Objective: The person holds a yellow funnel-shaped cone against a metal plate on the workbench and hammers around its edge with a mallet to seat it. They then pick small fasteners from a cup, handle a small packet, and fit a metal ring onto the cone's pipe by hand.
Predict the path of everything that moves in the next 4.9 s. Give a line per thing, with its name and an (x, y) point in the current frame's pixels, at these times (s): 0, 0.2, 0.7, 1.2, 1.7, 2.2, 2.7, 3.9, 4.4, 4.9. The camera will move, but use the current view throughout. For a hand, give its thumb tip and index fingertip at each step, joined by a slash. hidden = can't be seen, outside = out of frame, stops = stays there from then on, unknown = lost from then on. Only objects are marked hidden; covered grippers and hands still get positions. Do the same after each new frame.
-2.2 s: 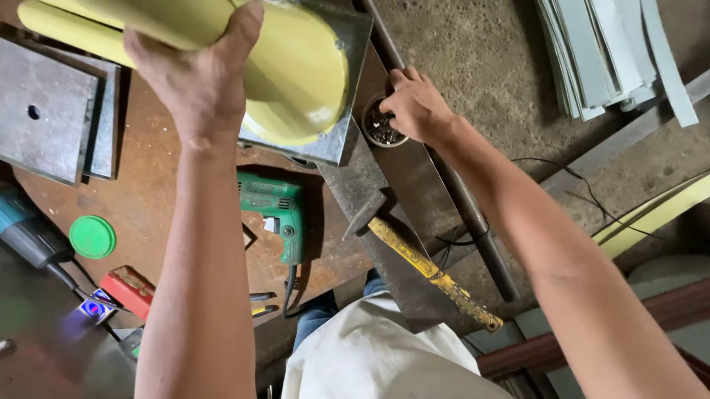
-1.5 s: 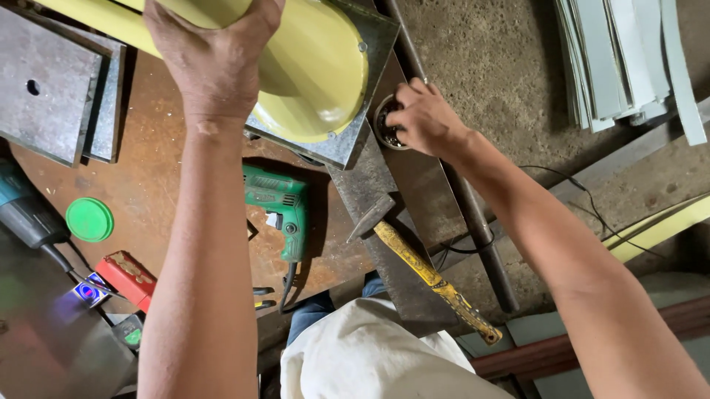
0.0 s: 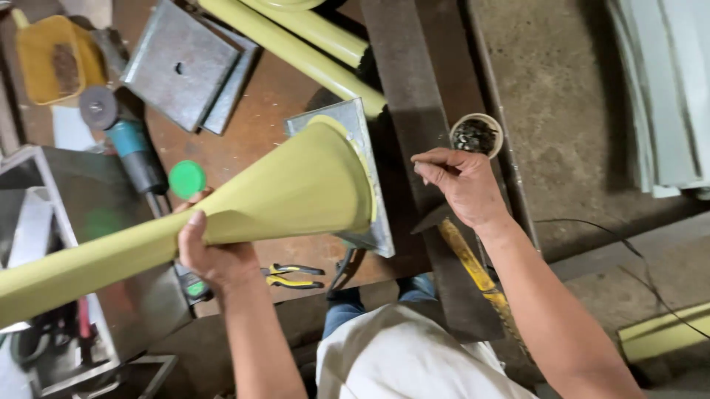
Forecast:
yellow cone with square metal base: (283, 194) (276, 199) (248, 212) (254, 214) (259, 219) (262, 220) (267, 216) (357, 86) (394, 53) (421, 50)
small metal rivet: (415, 163) (379, 177) (333, 187) (349, 202) (324, 218) (336, 215) (344, 209) hidden hidden hidden
left hand: (194, 216)/(189, 201) (188, 227)/(195, 213) (166, 243)/(183, 223) (173, 236)/(181, 223) (182, 235)/(193, 220) (184, 231)/(196, 218) (185, 229)/(196, 217) (357, 77)/(334, 58) (415, 49)/(387, 0) (443, 35)/outside
right hand: (420, 171)/(415, 162) (382, 184)/(378, 174) (349, 192)/(338, 184) (354, 210)/(352, 196) (333, 226)/(328, 213) (349, 227)/(344, 216) (357, 222)/(355, 216) (450, 150)/(446, 140) (444, 150)/(448, 140) (472, 121)/(473, 125)

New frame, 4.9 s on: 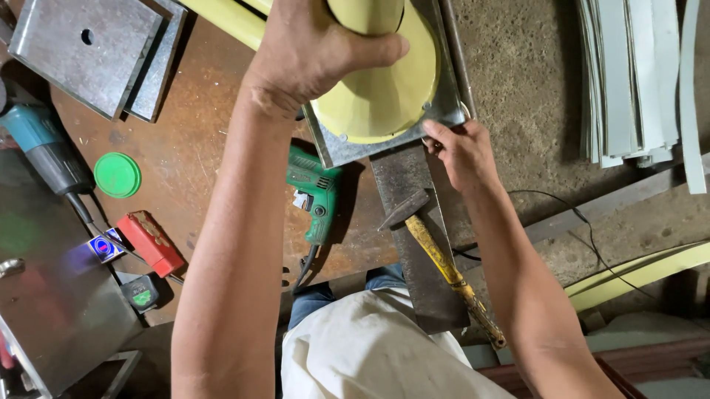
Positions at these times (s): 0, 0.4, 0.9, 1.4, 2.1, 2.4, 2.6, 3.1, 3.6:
left hand: (402, 57)/outside (403, 60)/outside (392, 64)/outside (383, 32)/outside (393, 53)/outside (392, 53)/outside (392, 54)/outside (407, 33)/outside (405, 30)/outside
right hand: (431, 124)/(431, 128) (427, 140)/(432, 135) (425, 143)/(433, 134) (429, 127)/(436, 125) (428, 133)/(433, 127) stops

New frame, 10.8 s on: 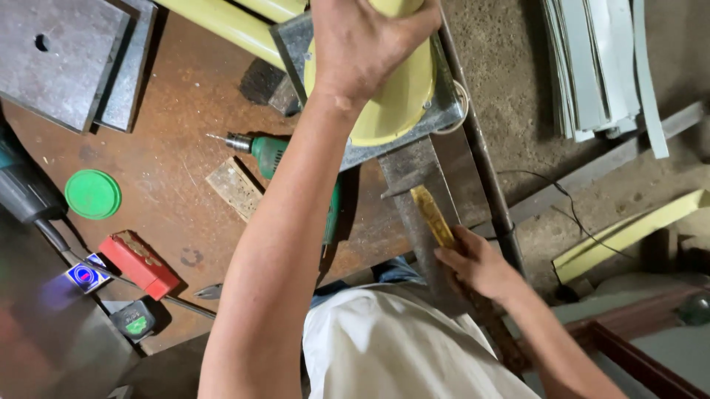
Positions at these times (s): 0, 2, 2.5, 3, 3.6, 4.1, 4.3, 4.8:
yellow cone with square metal base: hidden hidden hidden (371, 71) (364, 59) (376, 54) stops
yellow-handled hammer: (444, 235) (432, 188) (428, 190) (439, 201) (431, 247) stops
right hand: (437, 255)/(446, 252) (427, 208)/(445, 208) (424, 208)/(439, 211) (438, 228)/(453, 223) (442, 156)/(447, 146) (429, 124)/(434, 115) (435, 111)/(437, 101) (439, 104)/(439, 95)

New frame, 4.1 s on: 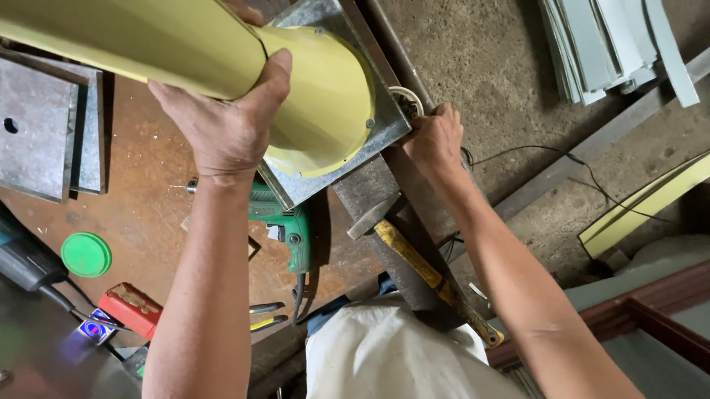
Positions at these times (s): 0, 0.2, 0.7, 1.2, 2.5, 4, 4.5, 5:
yellow cone with square metal base: (300, 98) (299, 98) (304, 95) (293, 109) (272, 88) hidden (281, 137) (282, 136)
yellow-handled hammer: (417, 262) (417, 262) (417, 262) (417, 262) (417, 262) (381, 226) (370, 221) (357, 219)
left hand: (281, 65)/(246, 36) (270, 66)/(221, 33) (284, 56)/(244, 26) (311, 47)/(270, 11) (308, 50)/(247, 12) unknown
right hand: (407, 134)/(411, 124) (409, 121)/(409, 111) (412, 113)/(409, 105) (360, 163)/(366, 154) (353, 166)/(364, 158) (398, 224)/(410, 232) (390, 220)/(403, 226) (392, 228)/(400, 221)

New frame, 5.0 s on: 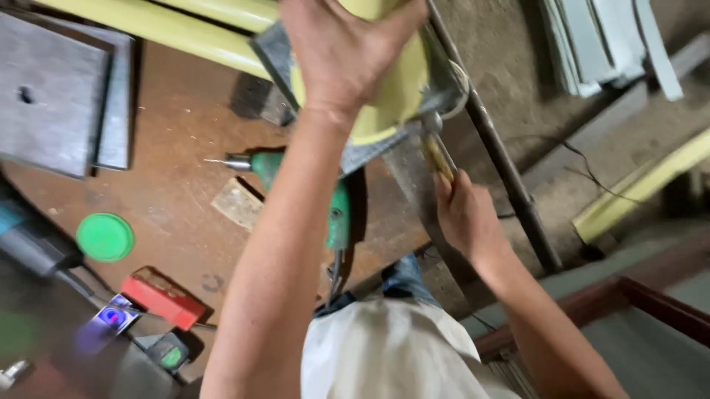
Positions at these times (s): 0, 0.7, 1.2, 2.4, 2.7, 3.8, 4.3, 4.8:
yellow cone with square metal base: (384, 78) (382, 77) (374, 71) (362, 67) (359, 66) (363, 79) (372, 84) (377, 80)
yellow-handled hammer: (443, 168) (441, 177) (460, 180) (445, 212) (445, 212) (474, 215) (475, 165) (473, 166)
small steel punch: hidden hidden hidden (398, 134) (435, 122) hidden hidden hidden
right hand: (446, 196)/(450, 191) (443, 179)/(457, 189) (458, 186)/(461, 195) (388, 138)/(399, 128) (446, 118)/(441, 110) (493, 235)/(491, 237) (490, 209)/(493, 206) (471, 208)/(488, 209)

